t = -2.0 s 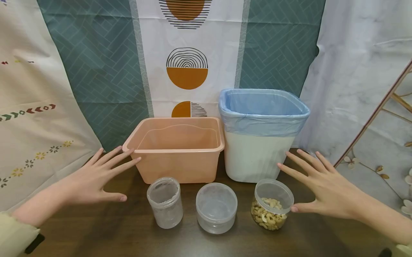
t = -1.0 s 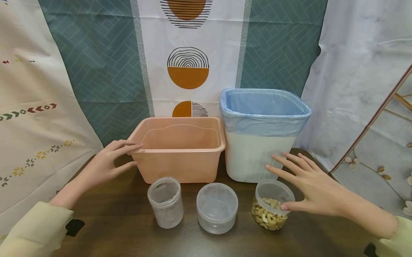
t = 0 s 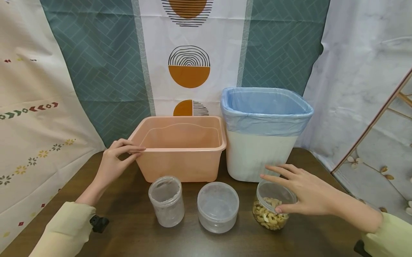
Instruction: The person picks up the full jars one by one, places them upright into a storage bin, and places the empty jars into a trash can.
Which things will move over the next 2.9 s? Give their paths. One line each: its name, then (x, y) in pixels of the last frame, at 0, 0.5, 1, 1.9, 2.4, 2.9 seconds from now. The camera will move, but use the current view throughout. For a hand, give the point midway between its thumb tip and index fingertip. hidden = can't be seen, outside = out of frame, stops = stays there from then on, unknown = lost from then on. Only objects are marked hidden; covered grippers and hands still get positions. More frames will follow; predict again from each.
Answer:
clear jar of cashews: (274, 205) (274, 205) (269, 203) (238, 165) (207, 138) (184, 117)
right hand: (265, 193) (263, 197) (265, 199) (233, 158) (203, 130) (179, 111)

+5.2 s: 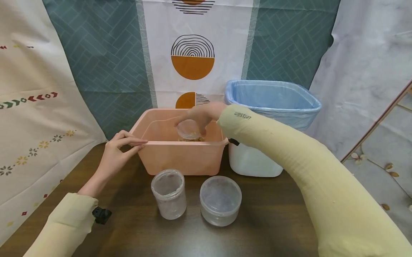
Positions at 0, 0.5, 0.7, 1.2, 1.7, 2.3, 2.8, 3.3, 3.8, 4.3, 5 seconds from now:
clear jar of cashews: (190, 132) (196, 140) stops
right hand: (186, 131) (184, 123) (185, 121) (187, 111) (202, 95) (242, 96) (274, 106) (295, 111) stops

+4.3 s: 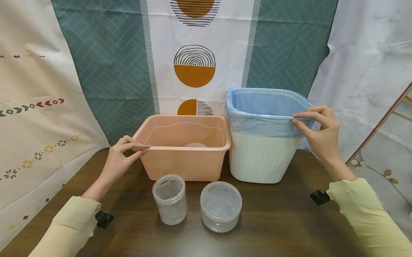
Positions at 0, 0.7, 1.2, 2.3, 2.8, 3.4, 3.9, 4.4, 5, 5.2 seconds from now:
tall empty clear jar: (170, 200) (170, 200) (170, 200) (170, 200) (170, 200) (170, 200) (179, 177) (194, 148) (208, 110) (213, 94)
left hand: (144, 150) (144, 150) (146, 151) (175, 181) (176, 193) (174, 193) (184, 172) (199, 139) (212, 99) (217, 84)

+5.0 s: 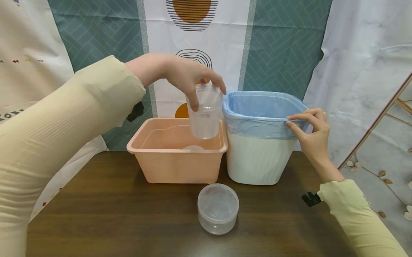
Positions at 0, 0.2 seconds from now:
tall empty clear jar: (205, 112) (209, 97)
left hand: (209, 102) (213, 88)

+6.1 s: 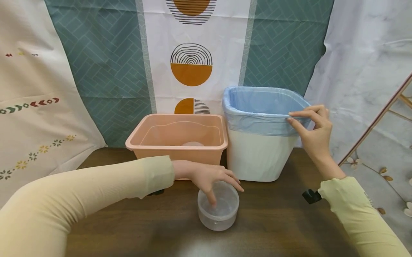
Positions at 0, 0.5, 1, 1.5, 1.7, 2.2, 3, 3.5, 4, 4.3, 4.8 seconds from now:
wide empty clear jar: (218, 205) (218, 205) (219, 206) (225, 194) (227, 186) (231, 169) (238, 131) (243, 110) (249, 99) (254, 88) (252, 91)
left hand: (227, 200) (222, 208) (224, 209) (231, 194) (233, 187) (239, 167) (248, 127) (254, 103) (261, 91) (266, 79) (261, 85)

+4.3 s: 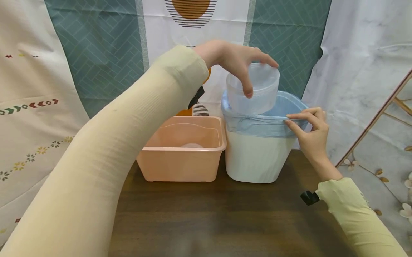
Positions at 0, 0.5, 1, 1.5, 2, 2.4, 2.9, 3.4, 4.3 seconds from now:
wide empty clear jar: (252, 89) (251, 92) (250, 98) (251, 101) (251, 102) (251, 102) hidden hidden hidden
left hand: (264, 81) (260, 87) (258, 95) (258, 99) (258, 100) (258, 98) (253, 95) (248, 95) (243, 99)

